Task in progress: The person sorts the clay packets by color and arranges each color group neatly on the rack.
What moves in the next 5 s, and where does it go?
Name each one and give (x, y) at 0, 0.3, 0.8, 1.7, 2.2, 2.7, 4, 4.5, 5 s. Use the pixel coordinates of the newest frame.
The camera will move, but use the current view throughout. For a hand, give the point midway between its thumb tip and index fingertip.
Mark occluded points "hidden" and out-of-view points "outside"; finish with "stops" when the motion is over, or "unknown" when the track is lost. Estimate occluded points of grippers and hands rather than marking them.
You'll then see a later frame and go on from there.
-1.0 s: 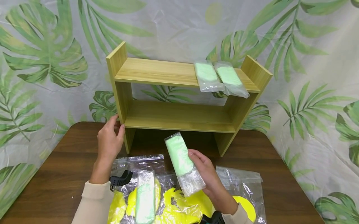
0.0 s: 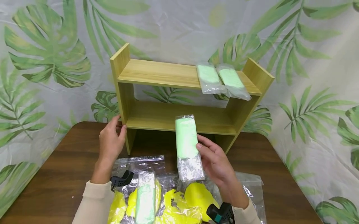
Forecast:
rectangular green clay packet: (188, 147) (186, 138) (183, 127) (185, 109) (188, 105) (188, 102) (189, 98) (188, 89) (187, 86)
right hand: (197, 140) (196, 133) (197, 129) (200, 113) (206, 116) (200, 116) (204, 125) (196, 124) (190, 122)

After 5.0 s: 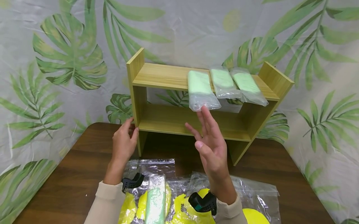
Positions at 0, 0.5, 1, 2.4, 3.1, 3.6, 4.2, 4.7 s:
rectangular green clay packet: (201, 89) (202, 89) (201, 86) (199, 80) stops
right hand: (203, 125) (205, 125) (207, 120) (210, 117) (197, 138) (182, 159) (177, 171) (171, 184)

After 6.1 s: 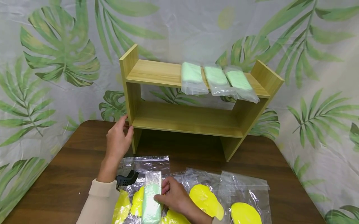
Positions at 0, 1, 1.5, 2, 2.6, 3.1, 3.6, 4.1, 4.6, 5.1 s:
oval green clay packet: (152, 198) (156, 196) (156, 194) (162, 188) (165, 186) (164, 182) (170, 164) (166, 157) (165, 141) (164, 123)
right hand: (161, 192) (164, 187) (164, 182) (167, 177) (167, 173) (163, 177) (171, 158) (169, 156) (170, 146) (169, 129)

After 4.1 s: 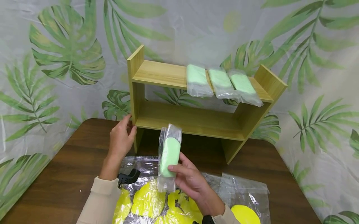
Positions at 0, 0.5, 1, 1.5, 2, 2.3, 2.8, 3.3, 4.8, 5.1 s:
oval green clay packet: (170, 157) (170, 140) (170, 123) (170, 118) (171, 102) (172, 97) (175, 95) (174, 93) (172, 81) (173, 79)
right hand: (172, 156) (173, 146) (173, 129) (174, 122) (172, 115) (172, 117) (176, 112) (178, 108) (184, 99) (184, 98)

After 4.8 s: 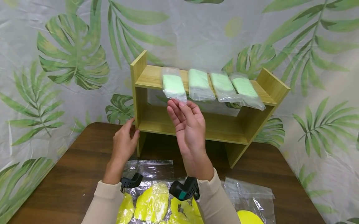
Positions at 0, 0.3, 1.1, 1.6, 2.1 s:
right hand: (186, 103) (186, 101) (190, 109) (202, 132) (217, 155)

